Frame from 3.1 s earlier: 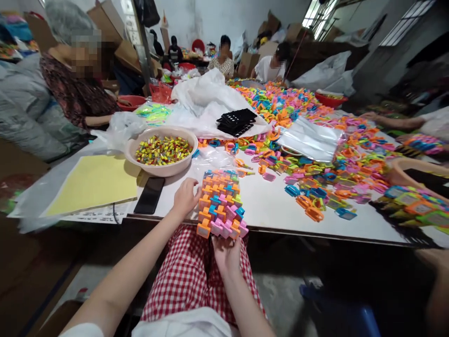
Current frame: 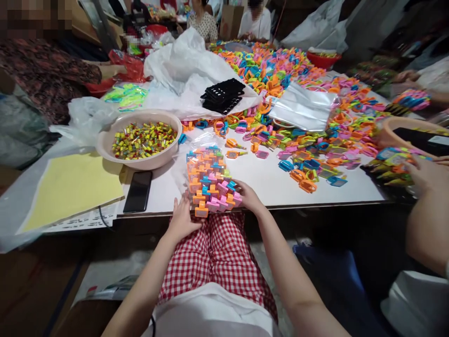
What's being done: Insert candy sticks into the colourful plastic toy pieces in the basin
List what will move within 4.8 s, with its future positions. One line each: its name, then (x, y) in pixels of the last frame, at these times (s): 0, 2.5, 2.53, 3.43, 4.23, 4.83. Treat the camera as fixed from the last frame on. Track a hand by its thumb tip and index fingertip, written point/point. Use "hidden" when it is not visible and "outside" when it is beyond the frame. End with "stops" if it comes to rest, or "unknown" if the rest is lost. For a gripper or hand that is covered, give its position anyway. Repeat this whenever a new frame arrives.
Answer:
black tray of colourful candy toys: (211, 183) (214, 180) (214, 181) (212, 160) (207, 159) (208, 172)
clear plastic bag: (207, 167) (214, 168) (213, 169) (212, 163) (207, 153) (208, 165)
left hand: (201, 216)/(195, 192) (187, 182)/(187, 189) (186, 181)/(187, 189) (183, 135)/(181, 153) (181, 158)/(190, 162) (187, 180)/(185, 183)
right hand: (231, 192)/(229, 181) (238, 179)/(236, 189) (239, 178)/(237, 188) (242, 148)/(243, 165) (232, 159)/(225, 163) (231, 182)/(233, 185)

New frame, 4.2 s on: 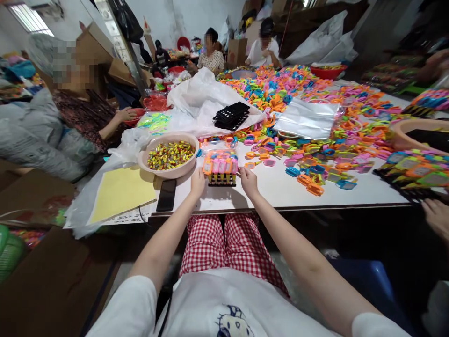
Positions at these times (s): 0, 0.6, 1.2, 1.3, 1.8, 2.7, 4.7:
black tray of colourful candy toys: (221, 168) (222, 178) (223, 180) (223, 180) (224, 178) (223, 173) (223, 173)
clear plastic bag: (221, 163) (222, 173) (222, 174) (222, 175) (223, 175) (223, 174) (222, 171)
left hand: (201, 168)/(207, 171) (206, 185)/(204, 187) (201, 197)/(201, 199) (202, 202)/(201, 197) (218, 197)/(215, 191) (212, 184)/(211, 187) (216, 185)/(212, 186)
right hand: (241, 167)/(235, 171) (241, 186)/(243, 188) (242, 198)/(243, 200) (239, 199)/(242, 197) (242, 194)/(241, 197) (238, 185)/(237, 187) (221, 184)/(222, 192)

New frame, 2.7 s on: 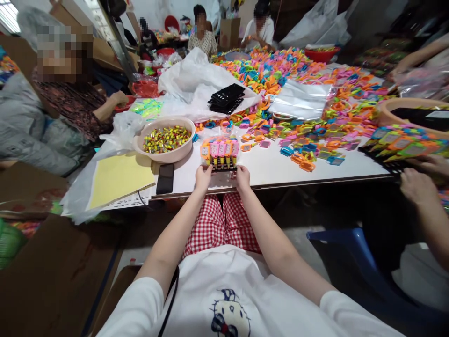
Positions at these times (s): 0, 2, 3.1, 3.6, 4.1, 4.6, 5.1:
black tray of colourful candy toys: (220, 153) (221, 153) (215, 159) (215, 158) (215, 151) (211, 140) (213, 141)
clear plastic bag: (221, 154) (219, 151) (213, 153) (213, 153) (213, 151) (213, 146) (214, 147)
left hand: (210, 164)/(210, 167) (215, 164)/(211, 166) (216, 175)/(211, 174) (216, 175)/(211, 174) (215, 167)/(207, 164) (207, 162)/(206, 161) (208, 159)/(207, 162)
right hand: (235, 164)/(234, 167) (219, 165)/(220, 172) unknown

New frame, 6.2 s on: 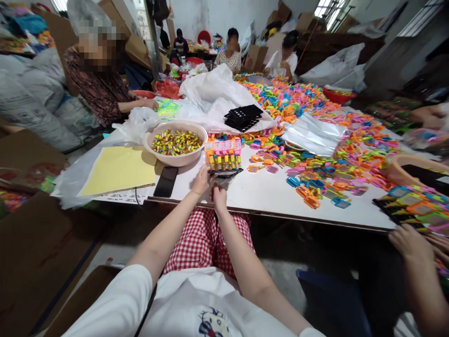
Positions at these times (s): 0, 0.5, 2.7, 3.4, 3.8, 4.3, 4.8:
black tray of colourful candy toys: (224, 155) (225, 177) (218, 180) (216, 178) (217, 177) (216, 176) (215, 173)
clear plastic bag: (223, 162) (222, 171) (218, 175) (216, 173) stops
left hand: (215, 174)/(212, 170) (212, 193)/(213, 189) (214, 207)/(214, 204) (210, 212)/(212, 213) (201, 199)/(202, 204) (202, 199)/(204, 205) (200, 188)/(200, 194)
right hand: (215, 182)/(213, 189) (217, 196)/(218, 202) (217, 205)/(219, 201) (212, 195)/(210, 197) (213, 199)/(216, 193) (213, 203)/(212, 195) (239, 195)/(240, 189)

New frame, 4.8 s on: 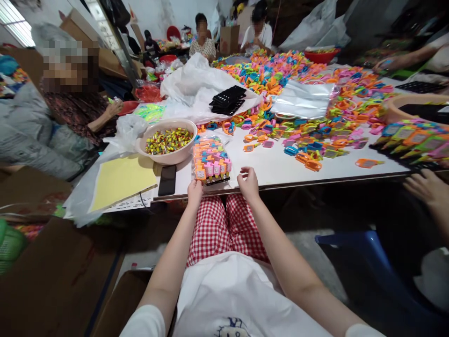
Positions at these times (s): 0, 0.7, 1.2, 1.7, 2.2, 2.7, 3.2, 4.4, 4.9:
black tray of colourful candy toys: (211, 161) (211, 159) (215, 148) (218, 148) (216, 146) (215, 159) (215, 159) (218, 159) (223, 160)
clear plastic bag: (212, 158) (211, 160) (214, 142) (217, 141) (215, 140) (214, 157) (214, 157) (218, 161) (224, 168)
left hand: (200, 179)/(202, 184) (192, 175)/(194, 185) (178, 114)/(182, 125) (190, 102)/(190, 112) (193, 109)/(193, 117) (175, 153)/(185, 167) (190, 176)/(187, 171) (191, 167)/(206, 168) unknown
right hand: (239, 175)/(238, 170) (235, 154)/(233, 161) (245, 96)/(243, 110) (251, 98)/(252, 106) (214, 108)/(211, 112) (259, 144)/(247, 147) (257, 156)/(247, 153) (251, 139)/(238, 137) (246, 137)/(228, 144)

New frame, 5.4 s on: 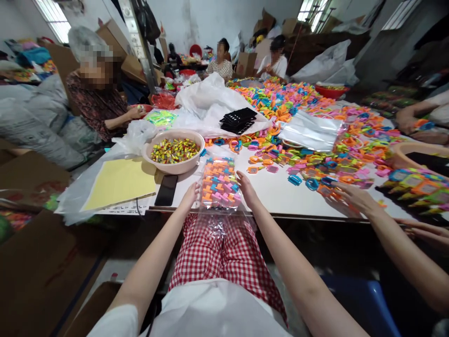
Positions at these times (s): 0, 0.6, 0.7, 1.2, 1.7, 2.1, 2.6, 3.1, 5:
black tray of colourful candy toys: (220, 182) (225, 187) (225, 186) (222, 189) (223, 185) (223, 185) (226, 181) hidden (215, 197)
clear plastic bag: (220, 192) (227, 196) (226, 195) (224, 197) (224, 194) (222, 192) (226, 173) hidden (213, 202)
left hand: (195, 184)/(201, 184) (200, 224)/(223, 236) (200, 224)/(219, 229) (200, 221)/(209, 230) (205, 245)/(192, 227) (201, 223)/(199, 228) (193, 133)/(191, 137) unknown
right hand: (241, 177)/(236, 172) (213, 153)/(214, 155) (205, 156)/(210, 158) (207, 158)/(209, 162) (256, 194)/(260, 197) (245, 216)/(248, 224) (258, 132)/(265, 145) unknown

